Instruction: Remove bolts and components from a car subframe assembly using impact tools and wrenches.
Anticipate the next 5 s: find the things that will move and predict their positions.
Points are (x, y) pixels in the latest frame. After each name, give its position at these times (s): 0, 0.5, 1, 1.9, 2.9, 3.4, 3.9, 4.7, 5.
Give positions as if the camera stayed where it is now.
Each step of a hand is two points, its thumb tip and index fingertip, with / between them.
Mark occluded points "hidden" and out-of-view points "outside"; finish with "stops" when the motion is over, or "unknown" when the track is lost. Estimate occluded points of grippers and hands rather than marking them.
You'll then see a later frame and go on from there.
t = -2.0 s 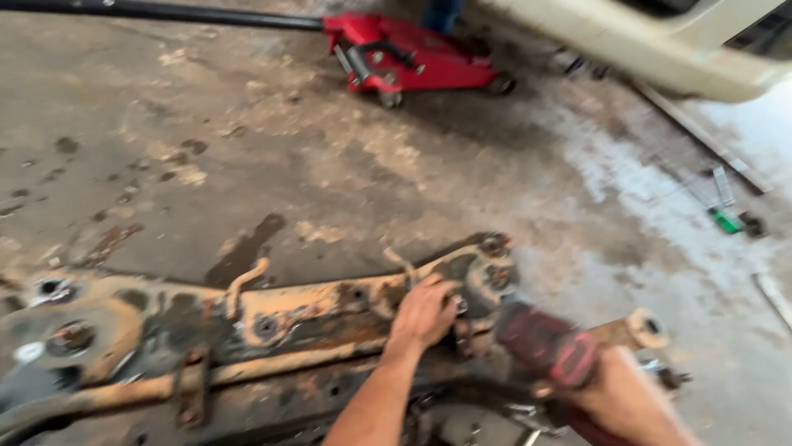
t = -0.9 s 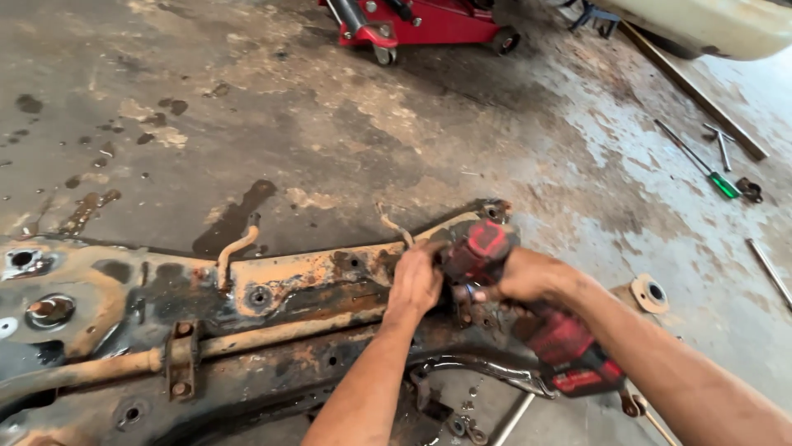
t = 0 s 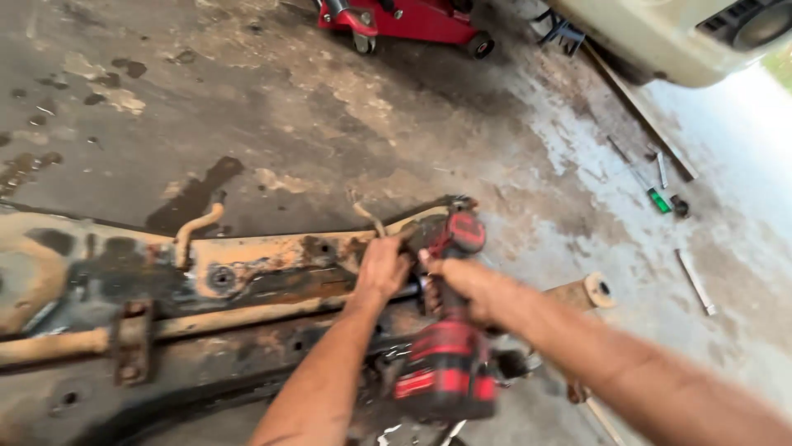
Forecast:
red cordless impact wrench: (452, 316) (477, 313) (476, 319) (449, 313) (481, 300) (479, 303) (481, 301) (534, 328) (507, 340)
left hand: (406, 256)/(416, 227) (421, 270)/(427, 211) (424, 270)/(417, 194) (414, 262)/(432, 204) (398, 259)/(421, 221) (402, 254)/(426, 226) (410, 259)/(424, 224) (420, 289)/(446, 248) (419, 298)/(454, 247)
right hand: (427, 254)/(434, 277) (430, 268)/(436, 289) (429, 270)/(441, 298) (417, 265)/(425, 281) (436, 297)/(444, 295) (433, 297)/(449, 294) (433, 293)/(451, 292) (469, 311)/(482, 319) (454, 323)/(469, 323)

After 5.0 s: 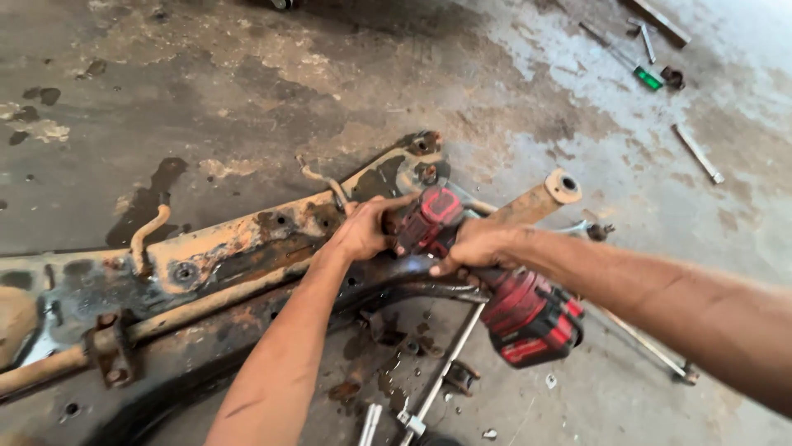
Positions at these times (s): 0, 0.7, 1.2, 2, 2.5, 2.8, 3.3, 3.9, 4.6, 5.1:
red cordless impact wrench: (489, 273) (485, 262) (484, 267) (206, 244) (204, 254) (186, 271) (194, 258) (192, 280) (157, 321) (161, 328)
left hand: (396, 254)/(417, 194) (392, 257)/(418, 219) (395, 254)/(411, 204) (115, 301)/(58, 251) (124, 308)/(62, 248) (85, 323)/(70, 286) (105, 318)/(77, 275) (95, 366)/(44, 322) (82, 401)/(72, 363) (89, 394)/(58, 373)
right hand: (432, 270)/(449, 266) (438, 280)/(457, 270) (432, 275)/(450, 268) (144, 293)/(162, 282) (179, 289)/(182, 275) (167, 305)/(174, 282) (165, 304)/(181, 280) (154, 342)/(164, 317) (173, 359)/(158, 329) (159, 384)/(171, 341)

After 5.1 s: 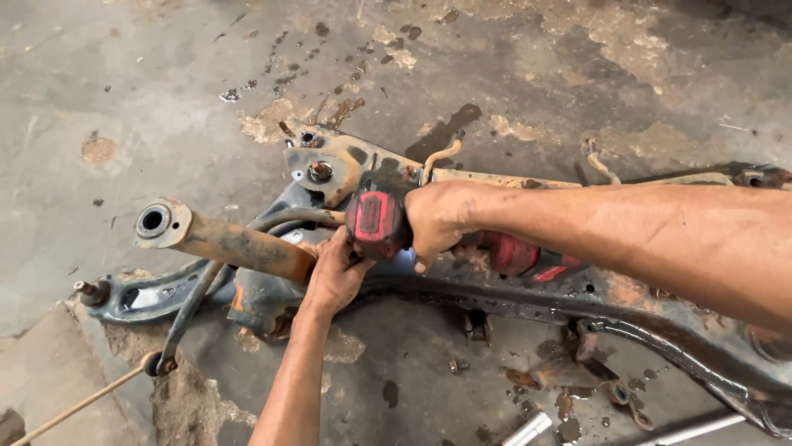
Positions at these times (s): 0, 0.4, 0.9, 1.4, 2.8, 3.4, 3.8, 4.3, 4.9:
red cordless impact wrench: (439, 235) (441, 226) (454, 229) (443, 220) (471, 198) (464, 199) (462, 188) (689, 203) (728, 283)
left hand: (374, 257)/(366, 233) (382, 262)/(375, 223) (391, 260)/(370, 214) (383, 259)/(369, 240) (376, 214)/(392, 191) (399, 219)/(397, 178) (394, 213)/(391, 159) (545, 203)/(537, 117) (615, 220)/(660, 167)
right hand: (424, 274)/(438, 249) (429, 271)/(432, 243) (433, 270)/(443, 246) (434, 263)/(430, 237) (434, 228)/(449, 214) (438, 227)/(459, 211) (442, 225)/(453, 200) (603, 217)/(615, 213) (650, 245)/(651, 245)

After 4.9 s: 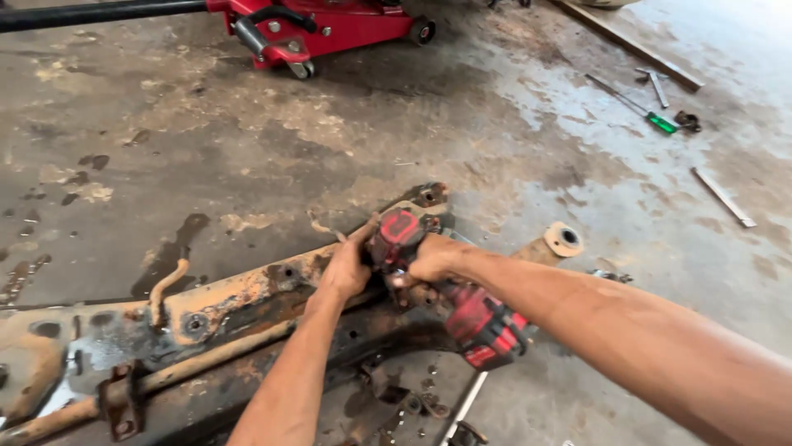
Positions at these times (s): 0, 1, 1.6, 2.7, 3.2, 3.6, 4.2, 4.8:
red cordless impact wrench: (445, 287) (444, 299) (439, 301) (449, 291) (453, 282) (456, 284) (480, 300) (491, 307)
left hand: (369, 264)/(377, 213) (373, 271)/(388, 217) (374, 268)/(371, 212) (369, 272)/(373, 215) (369, 273)/(373, 214) (373, 272)/(377, 215) (398, 288)/(399, 225) (397, 303)/(411, 246)
right hand: (391, 284)/(393, 281) (395, 271)/(413, 284) (381, 263)/(402, 279) (403, 286)/(415, 286) (409, 287)/(423, 285) (406, 285)/(422, 281) (426, 287)/(433, 290) (437, 313)/(453, 309)

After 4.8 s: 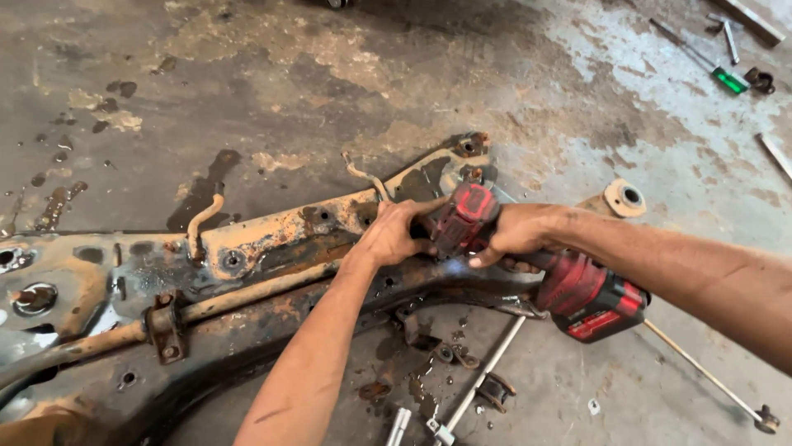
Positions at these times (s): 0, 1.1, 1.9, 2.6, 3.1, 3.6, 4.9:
red cordless impact wrench: (538, 260) (530, 255) (607, 261) (729, 386) (714, 382) stops
chrome sliding T-bar wrench: (480, 377) (480, 377) (480, 377) (480, 377) (480, 377) (487, 378) (528, 356)
dark deep socket: (422, 228) (422, 232) (430, 245) (440, 256) stops
small rusty U-shaped bracket: (495, 390) (495, 390) (495, 390) (495, 390) (513, 421) outside outside
left hand: (431, 255)/(449, 197) (426, 256)/(452, 206) (436, 266)/(451, 248) (445, 275)/(453, 249) stops
right hand: (473, 266)/(489, 263) (484, 282)/(475, 255) (562, 277)/(557, 268) (702, 375)/(717, 377) (503, 420)/(496, 373) (476, 418)/(453, 399) (493, 332)/(497, 331)

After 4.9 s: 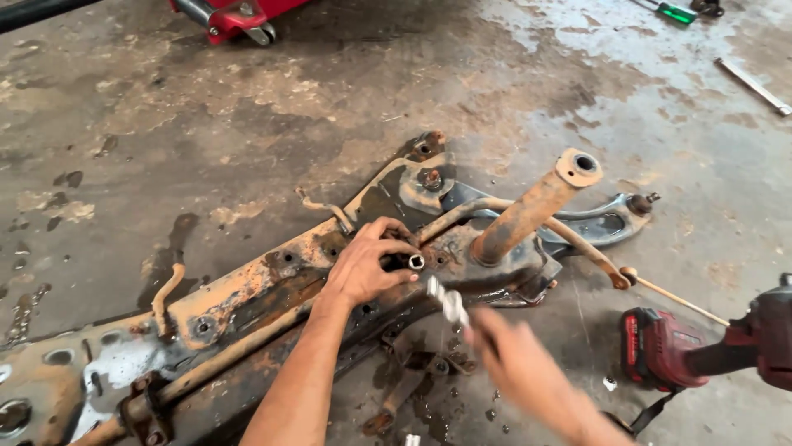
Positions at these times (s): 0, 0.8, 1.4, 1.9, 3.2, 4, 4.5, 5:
chrome sliding T-bar wrench: (501, 353) (504, 289) (489, 307) (502, 279) (437, 325) hidden hidden (480, 295)
dark deep socket: (403, 261) (397, 256) hidden hidden hidden hidden (397, 261) (395, 244)
left hand: (411, 283)/(414, 254) (416, 252)/(410, 252) (425, 256)/(415, 253) (424, 254)/(422, 219) (421, 248)/(425, 209) (421, 249)/(411, 210) (419, 260)/(420, 231) (420, 255)/(417, 251)
right hand: (467, 334)/(473, 331) (437, 265)/(443, 269) (437, 270)/(442, 272) (455, 264)/(446, 254) (421, 299)/(416, 279) unknown

